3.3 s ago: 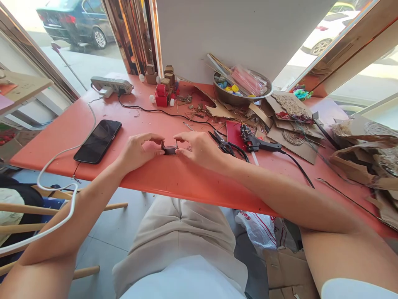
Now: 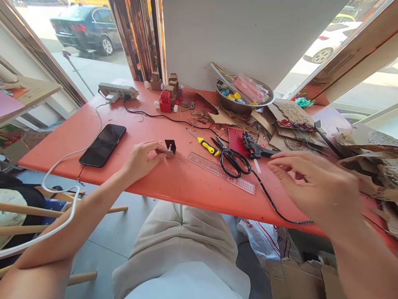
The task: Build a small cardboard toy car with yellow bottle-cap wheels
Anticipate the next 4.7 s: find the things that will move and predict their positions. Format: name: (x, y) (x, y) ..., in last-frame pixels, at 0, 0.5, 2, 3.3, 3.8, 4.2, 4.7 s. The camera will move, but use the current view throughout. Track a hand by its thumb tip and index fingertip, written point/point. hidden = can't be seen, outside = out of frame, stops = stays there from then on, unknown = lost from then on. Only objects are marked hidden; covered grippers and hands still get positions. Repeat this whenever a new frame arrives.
left hand: (164, 153)/(167, 155) (174, 156)/(174, 161) (170, 148)/(170, 141) (170, 143)/(169, 147) (171, 133)/(170, 136) (166, 93)/(166, 99) (163, 100)/(162, 108)
right hand: (272, 162)/(267, 170) (330, 150)/(301, 139) (310, 158)/(304, 160) (226, 183)/(221, 192) (224, 139)/(214, 132) (198, 108)/(192, 103) (193, 112)/(190, 108)

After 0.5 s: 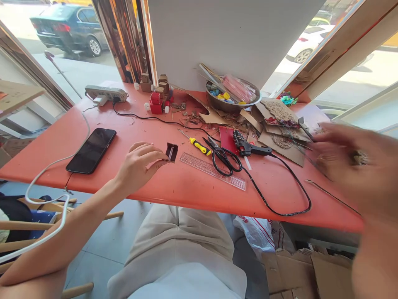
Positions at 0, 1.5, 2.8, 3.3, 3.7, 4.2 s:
left hand: (166, 158)/(167, 162) (163, 150)/(162, 143) (162, 145)/(161, 149) (163, 135)/(162, 138) (155, 95)/(156, 101) (153, 102)/(153, 110)
right hand: (311, 145)/(285, 136) (294, 153)/(290, 155) (219, 182)/(215, 191) (215, 138)/(205, 132) (189, 109)/(183, 104) (185, 112)/(181, 108)

